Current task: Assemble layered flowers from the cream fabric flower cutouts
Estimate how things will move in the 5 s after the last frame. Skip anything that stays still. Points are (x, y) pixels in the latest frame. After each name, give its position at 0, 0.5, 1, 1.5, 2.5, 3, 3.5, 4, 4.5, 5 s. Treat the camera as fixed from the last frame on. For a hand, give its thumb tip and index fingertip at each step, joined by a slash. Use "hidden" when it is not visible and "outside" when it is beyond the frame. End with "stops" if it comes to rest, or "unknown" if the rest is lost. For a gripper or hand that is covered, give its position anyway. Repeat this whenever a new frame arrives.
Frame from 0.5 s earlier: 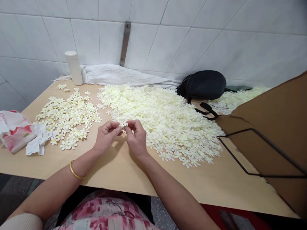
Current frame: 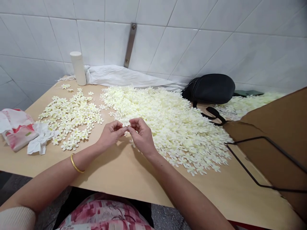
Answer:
left hand: (129, 129)/(124, 131) (127, 128)/(123, 129) (127, 126)/(125, 129) (131, 124)/(126, 130) (126, 123)/(123, 132) (126, 121)/(125, 134) (127, 128)/(125, 132) (126, 130)/(122, 131) stops
right hand: (128, 127)/(130, 124) (129, 125)/(129, 129) (126, 125)/(126, 129) (132, 120)/(133, 131) (125, 130)/(121, 126) (131, 124)/(137, 136) (131, 125)/(129, 129) (126, 130)/(126, 129) (126, 130)/(127, 131) (132, 124)/(134, 130)

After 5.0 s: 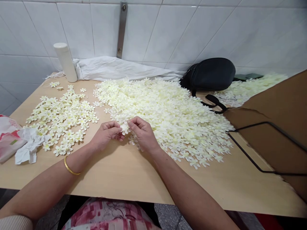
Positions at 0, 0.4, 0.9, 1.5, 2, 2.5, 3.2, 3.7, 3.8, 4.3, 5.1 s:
layered cream fabric flower: (124, 128) (118, 126) (116, 134) (115, 133) (116, 133) (115, 134) (115, 132) (114, 132) (113, 132) (118, 134) (116, 130)
cream fabric flower cutout: hidden (131, 122) (124, 127) (123, 126) (123, 126) (123, 125) (124, 125) hidden hidden hidden hidden
left hand: (124, 130)/(120, 131) (116, 124)/(116, 123) (124, 129)/(119, 131) (123, 127)/(118, 130) (124, 129)/(120, 131) (124, 130)/(118, 131) (123, 127)/(118, 130) (123, 126)/(119, 129) (123, 127)/(119, 129) (126, 129)/(121, 132) (111, 111)/(118, 122)
right hand: (128, 122)/(131, 128) (133, 118)/(134, 123) (132, 118)/(133, 124) (125, 128)/(129, 121) (124, 127)/(129, 121) (126, 125)/(129, 119) (129, 122)/(129, 127) (171, 114)/(172, 116) (172, 113)/(172, 112) (126, 125)/(129, 130) (136, 115)/(133, 115)

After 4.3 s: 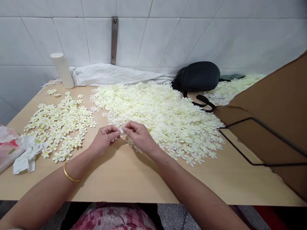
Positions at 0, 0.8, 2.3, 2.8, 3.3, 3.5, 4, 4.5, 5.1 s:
layered cream fabric flower: (115, 137) (113, 134) (114, 136) (114, 135) (113, 134) (112, 134) (114, 133) (121, 131) (118, 133)
left hand: (122, 133)/(118, 136) (107, 116)/(115, 126) (119, 130)/(116, 131) (121, 131)/(117, 133) (120, 127)/(118, 129) (113, 121)/(118, 128) (107, 119)/(117, 125) (118, 128)/(122, 132) (119, 130)/(118, 133)
right hand: (123, 128)/(125, 134) (132, 119)/(129, 119) (122, 129)/(119, 133) (124, 125)/(124, 131) (145, 126)/(144, 130) (147, 123)/(143, 126) (118, 136)/(114, 135) (124, 131)/(124, 136) (122, 135)/(117, 131)

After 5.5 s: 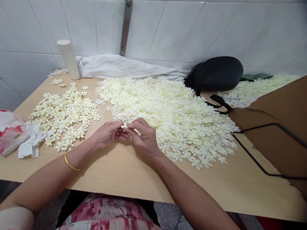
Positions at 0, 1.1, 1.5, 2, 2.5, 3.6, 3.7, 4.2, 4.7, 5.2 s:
layered cream fabric flower: (125, 126) (119, 130) (119, 128) (118, 129) (119, 128) hidden hidden (120, 125) (118, 123) (115, 123)
left hand: (126, 123)/(127, 128) (124, 120)/(125, 128) (126, 126)/(122, 128) (127, 123)/(123, 128) (121, 120)/(125, 122) (121, 127)/(121, 130) (121, 127)/(120, 130) (121, 121)/(123, 123) (122, 125)/(121, 122) (123, 127)/(121, 123)
right hand: (129, 128)/(125, 131) (131, 124)/(129, 128) (130, 123)/(128, 126) (148, 114)/(147, 121) (179, 115)/(177, 118) (121, 130)/(119, 131) (121, 130)/(119, 132) (124, 123)/(122, 128) (126, 125)/(122, 123) (124, 126)/(123, 121)

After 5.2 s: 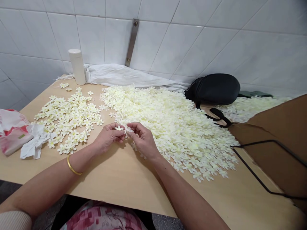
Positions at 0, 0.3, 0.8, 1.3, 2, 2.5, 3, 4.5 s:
layered cream fabric flower: (119, 129) (118, 128) (118, 127) (117, 127) (121, 129) (125, 131) (118, 139) (116, 135)
left hand: (126, 134)/(124, 129) (124, 134)/(123, 129) (125, 133)/(123, 128) (122, 125)/(118, 124) (128, 131)/(118, 138) (131, 123)/(124, 132) (127, 129)/(125, 132) (118, 121)/(125, 127)
right hand: (128, 132)/(127, 127) (127, 133)/(127, 128) (129, 129)/(129, 127) (140, 113)/(137, 114) (150, 127)/(147, 131) (127, 128)/(129, 133) (135, 129)/(134, 134) (182, 121)/(182, 121)

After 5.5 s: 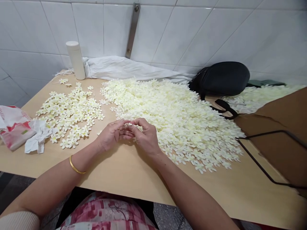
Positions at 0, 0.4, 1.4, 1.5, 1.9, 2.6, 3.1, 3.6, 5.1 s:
layered cream fabric flower: (128, 125) (131, 126) (126, 128) (126, 131) (124, 130) (123, 125) (120, 124) (129, 126) (124, 124)
left hand: (126, 120)/(132, 123) (133, 129)/(131, 126) (127, 123)/(125, 126) (129, 126)/(125, 128) (129, 126)/(122, 128) (125, 125)/(125, 121) (127, 125)/(124, 119) (130, 125)/(128, 128) (122, 124)/(120, 122)
right hand: (130, 125)/(130, 127) (133, 120)/(135, 131) (130, 119)/(134, 131) (128, 120)/(132, 131) (131, 121)/(132, 128) (176, 101)/(175, 105) (124, 125)/(123, 130) (131, 121)/(131, 126) (130, 121)/(130, 126)

